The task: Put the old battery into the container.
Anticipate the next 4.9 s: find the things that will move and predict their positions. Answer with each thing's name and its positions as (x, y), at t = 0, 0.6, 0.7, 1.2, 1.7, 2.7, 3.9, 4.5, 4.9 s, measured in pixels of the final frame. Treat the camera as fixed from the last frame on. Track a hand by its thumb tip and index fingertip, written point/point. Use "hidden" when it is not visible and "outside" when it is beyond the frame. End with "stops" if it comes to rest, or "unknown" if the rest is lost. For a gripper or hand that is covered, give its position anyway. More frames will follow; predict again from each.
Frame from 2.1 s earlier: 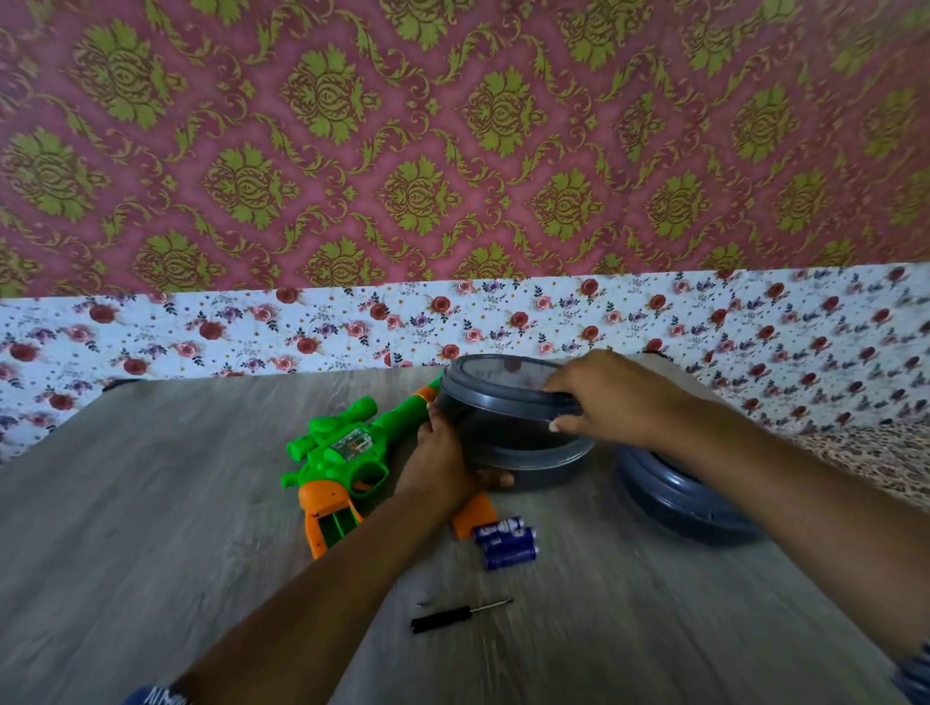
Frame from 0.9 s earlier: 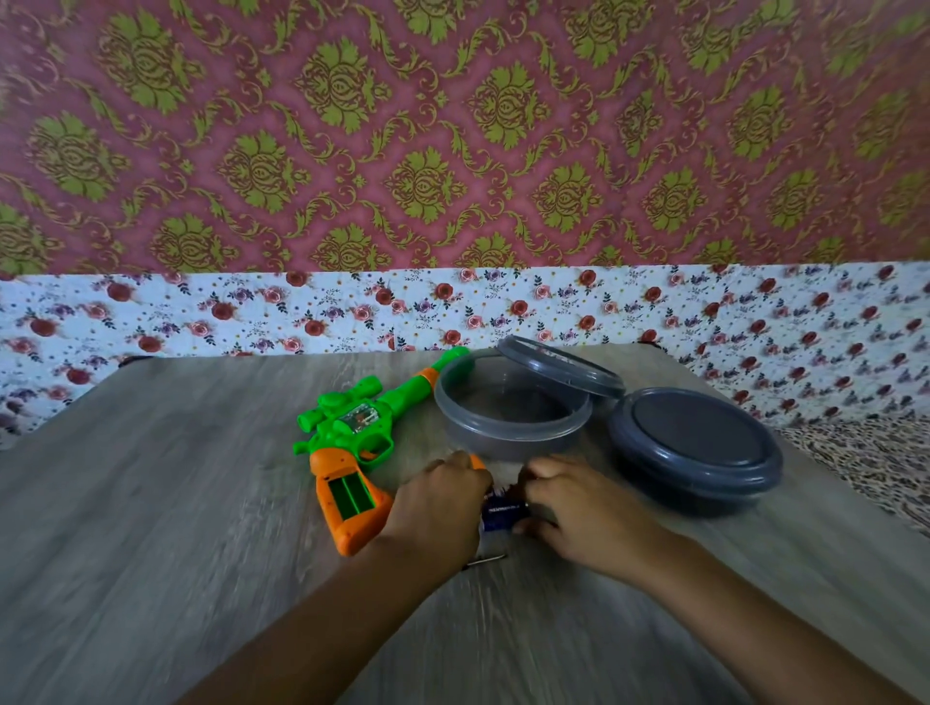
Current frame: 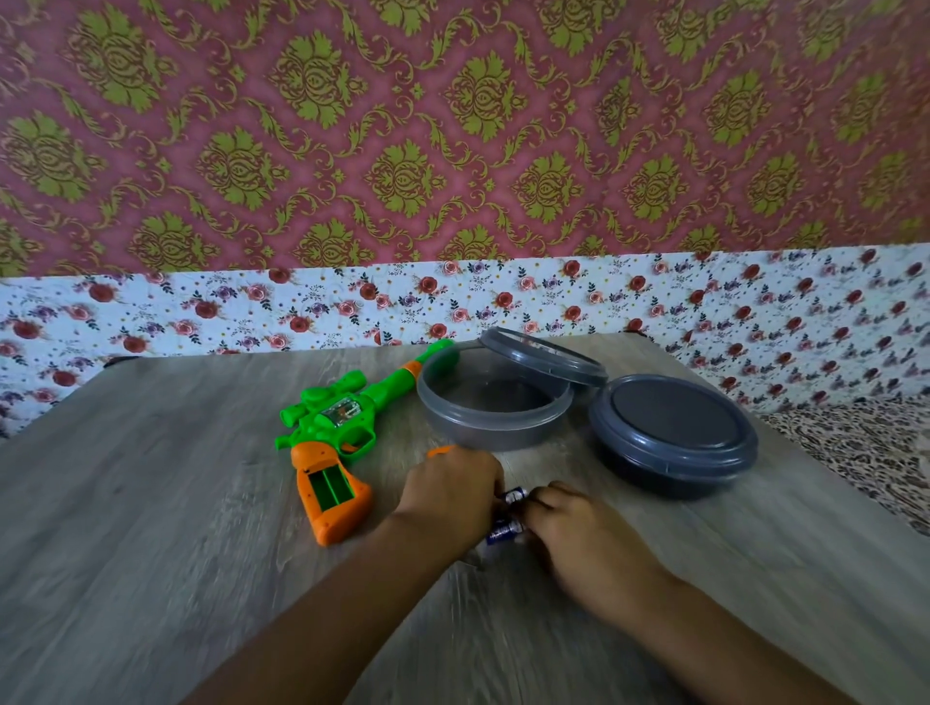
clear grey round container: (494, 404) (494, 404) (494, 404) (494, 404) (494, 399) (472, 415) (492, 422) (488, 421) (496, 423)
grey round lid: (543, 356) (543, 356) (543, 356) (543, 356) (524, 342) (483, 357) (485, 371) stops
blue battery: (511, 497) (479, 393) (478, 373) hidden hidden hidden hidden hidden hidden
pair of blue batteries: (506, 531) (547, 391) (530, 382) (496, 407) (501, 404) hidden hidden hidden hidden
left hand: (491, 489)/(499, 480) (476, 396)/(468, 401) (479, 379)/(466, 387) (475, 397)/(464, 380) (470, 409)/(441, 374) (462, 423)/(425, 368) (464, 464)/(446, 408) (468, 412)/(452, 358) (472, 415)/(454, 359)
right hand: (515, 541)/(506, 528) (546, 396)/(544, 393) (542, 383)/(535, 379) (516, 381)/(507, 382) (533, 371)/(548, 347) (474, 405)/(467, 366) (465, 352)/(475, 338) (460, 358)/(468, 338) (479, 340)/(499, 363)

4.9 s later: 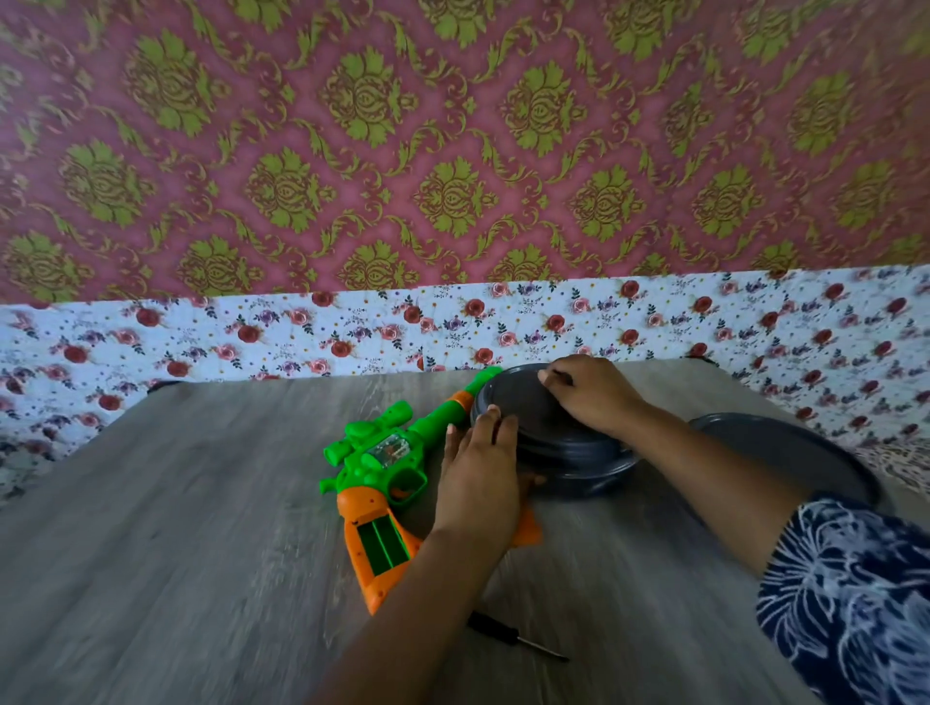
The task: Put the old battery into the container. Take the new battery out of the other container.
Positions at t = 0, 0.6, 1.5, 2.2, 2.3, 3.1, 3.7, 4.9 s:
clear grey round container: (570, 472) (569, 473) (563, 475) (624, 406) (629, 400) stops
grey round lid: (549, 411) (571, 409) (568, 409) (620, 357) (625, 353) stops
clear grey round container: (753, 540) (753, 540) (753, 540) (753, 540) (753, 540) (774, 555) (723, 607) (735, 582)
grey round lid: (792, 462) (792, 462) (792, 462) (792, 462) (792, 462) (752, 487) (700, 516) (695, 472)
left hand: (536, 458)/(513, 394) (487, 439)/(505, 363) (503, 466)/(489, 398) (605, 417)/(580, 370) (607, 407)/(588, 365) (721, 581)/(647, 470) (741, 619)/(601, 474) (746, 636)/(603, 476)
right hand: (539, 371)/(562, 397) (623, 457)/(603, 417) (609, 503)/(589, 417) (651, 396)/(660, 401) (658, 387)/(667, 393) (708, 430)/(710, 425) (643, 464)/(654, 452) (708, 511)/(701, 465)

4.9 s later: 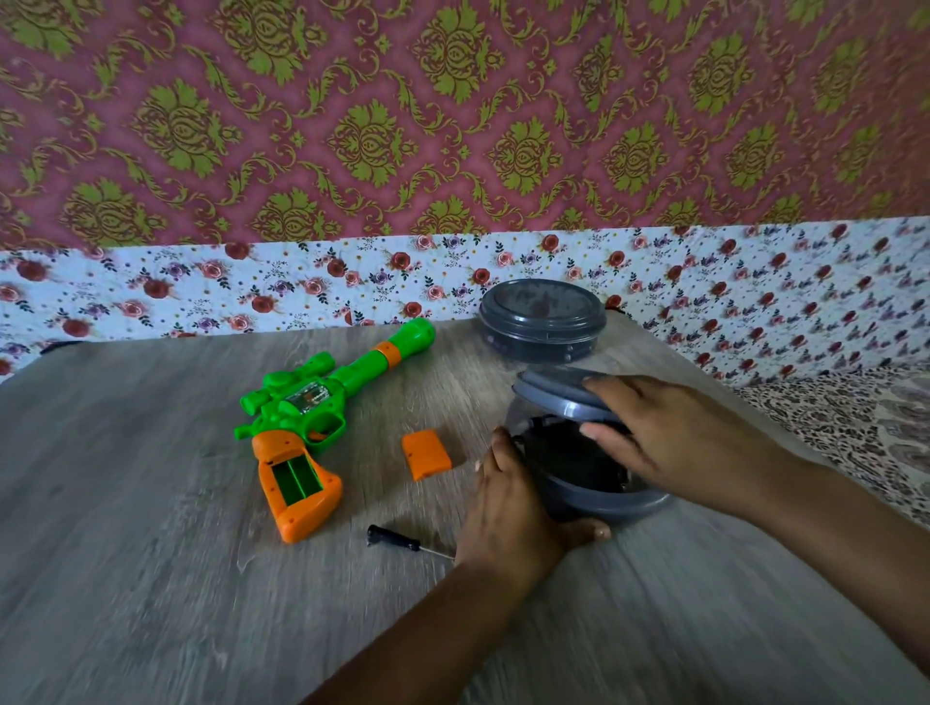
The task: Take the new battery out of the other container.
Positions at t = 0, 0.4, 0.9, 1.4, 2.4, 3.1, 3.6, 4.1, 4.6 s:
clear grey round container: (589, 477) (599, 450) (595, 456) (592, 465) (607, 473) stops
grey round lid: (574, 395) (634, 377) (646, 390) stops
copper and black battery: hidden (521, 443) (521, 443) (521, 443) (521, 443) (542, 421) (454, 468) (456, 499) (457, 502)
copper and black battery: hidden (626, 471) (624, 476) hidden hidden hidden (489, 482) (487, 498) hidden
copper and black battery: hidden (551, 419) (551, 419) (550, 417) hidden (571, 454) (476, 476) (474, 496) (474, 508)
left hand: (611, 528)/(505, 409) (610, 519)/(502, 408) (605, 519)/(499, 402) (600, 517)/(497, 400) (589, 444)/(537, 355) (548, 455)/(544, 416) (474, 509)/(473, 424) (470, 511)/(479, 465) (476, 525)/(481, 475)
right hand: (578, 426)/(581, 391) (639, 393)/(644, 366) (590, 457)/(608, 452) (580, 438)/(567, 429) (576, 430)/(567, 432) (576, 434)/(565, 436) (476, 483)/(479, 456) (463, 506)/(473, 478) (502, 501)/(472, 464)

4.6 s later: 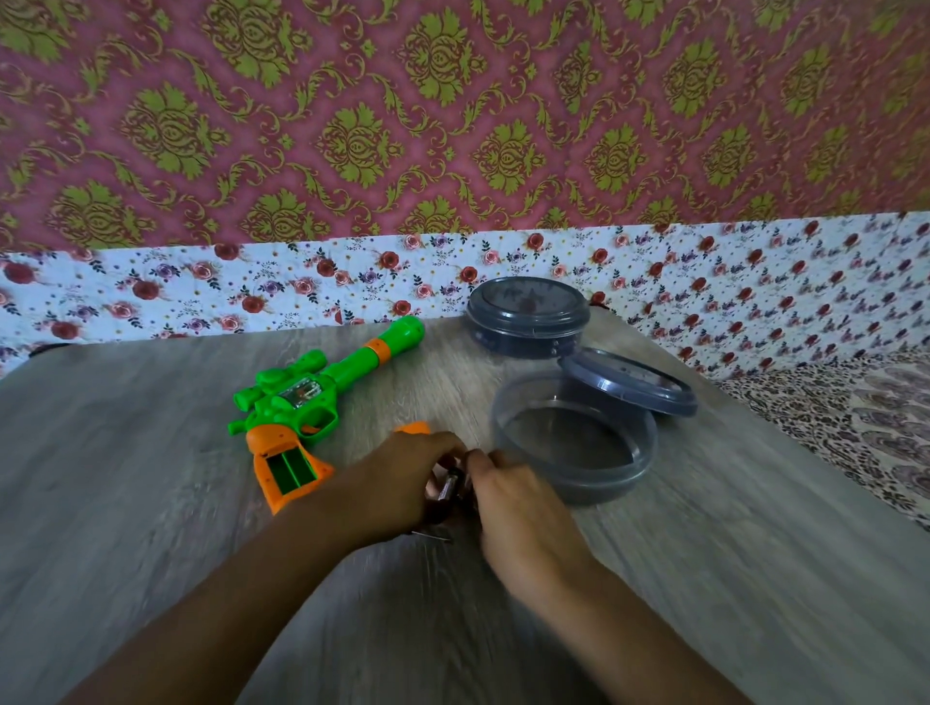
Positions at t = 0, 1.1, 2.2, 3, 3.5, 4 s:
grey round lid: (628, 381) (585, 382) (569, 411) (576, 412) (565, 413) (559, 416)
left hand: (466, 509)/(471, 462) (562, 555)/(531, 464) (561, 553)/(520, 486) (568, 523)/(547, 430) (584, 531)/(556, 444) (579, 530)/(550, 440)
right hand: (490, 485)/(461, 451) (599, 409)/(593, 375) (563, 465)/(544, 387) (573, 367)/(585, 353) (564, 384)/(565, 360) (478, 372)/(508, 391)

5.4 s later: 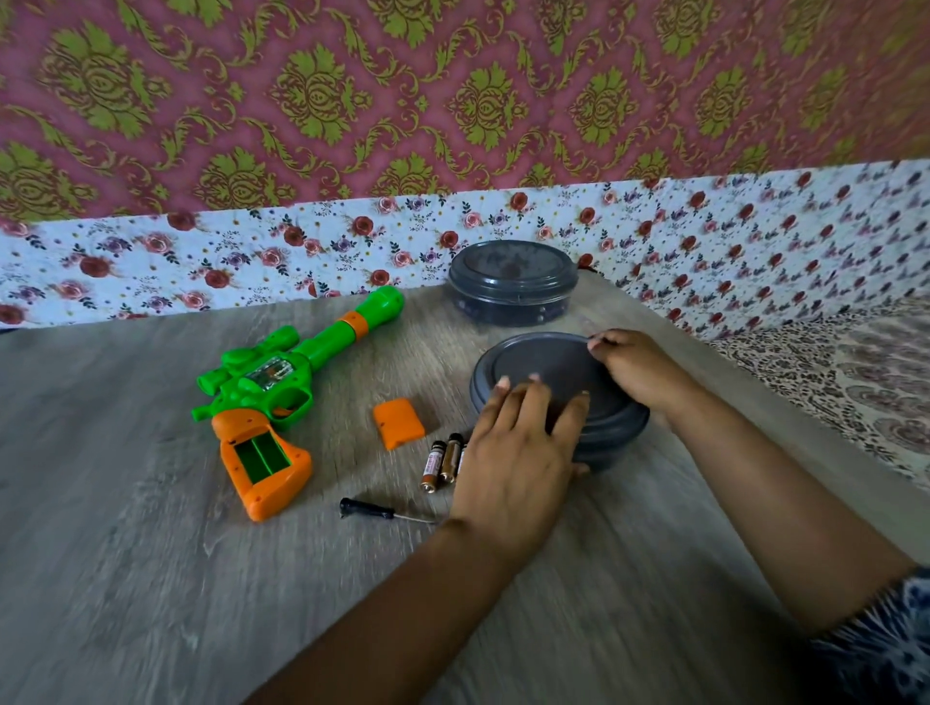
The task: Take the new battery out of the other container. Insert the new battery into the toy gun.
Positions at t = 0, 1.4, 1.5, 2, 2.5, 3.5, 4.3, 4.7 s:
clear grey round container: (599, 451) (586, 440) (597, 435) (624, 420) (593, 421) stops
grey round lid: (559, 385) (578, 383) (592, 373) (622, 362) (599, 364) stops
copper and black battery: hidden hidden hidden hidden (464, 461) (392, 395) (281, 404) (256, 414)
green and orange toy gun: (269, 381) (269, 381) (269, 381) (269, 381) (269, 381) (296, 355) (285, 335) (286, 333)
left hand: (566, 483)/(561, 406) (580, 461)/(536, 342) (588, 447)/(548, 332) (609, 433)/(571, 319) (309, 427)/(215, 410) (265, 394)/(262, 411) (214, 370)/(243, 380) (217, 376)/(243, 385)
right hand: (586, 336)/(575, 348) (607, 342)/(604, 347) (626, 339)/(622, 343) (691, 329)/(688, 320) (450, 456)/(445, 438) (384, 391)/(385, 395) (293, 366)/(279, 376) (251, 384)/(267, 386)

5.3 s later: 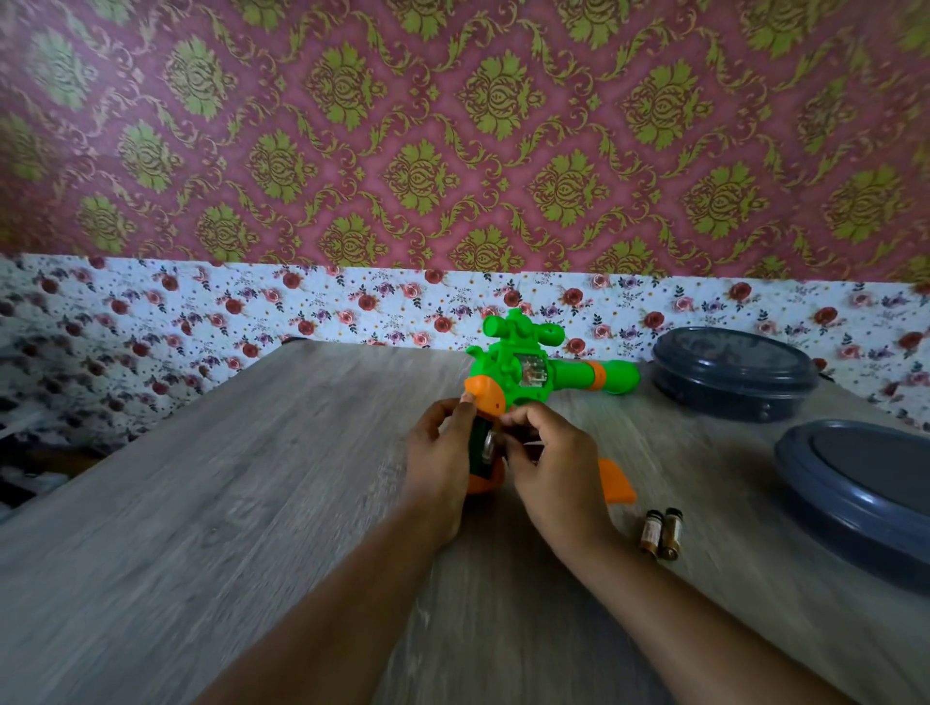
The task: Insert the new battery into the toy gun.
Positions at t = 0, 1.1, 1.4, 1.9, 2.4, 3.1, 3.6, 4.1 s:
copper and black battery: (651, 532) (651, 532) (651, 532) (651, 532) (650, 532) (648, 533) (531, 422) (490, 449)
right hand: (501, 431)/(497, 427) (503, 436)/(501, 418) (503, 445)/(509, 429) (521, 451)/(496, 436) (537, 431)/(499, 417) (640, 566)/(662, 501) (516, 452)/(534, 397) (500, 451)/(502, 448)

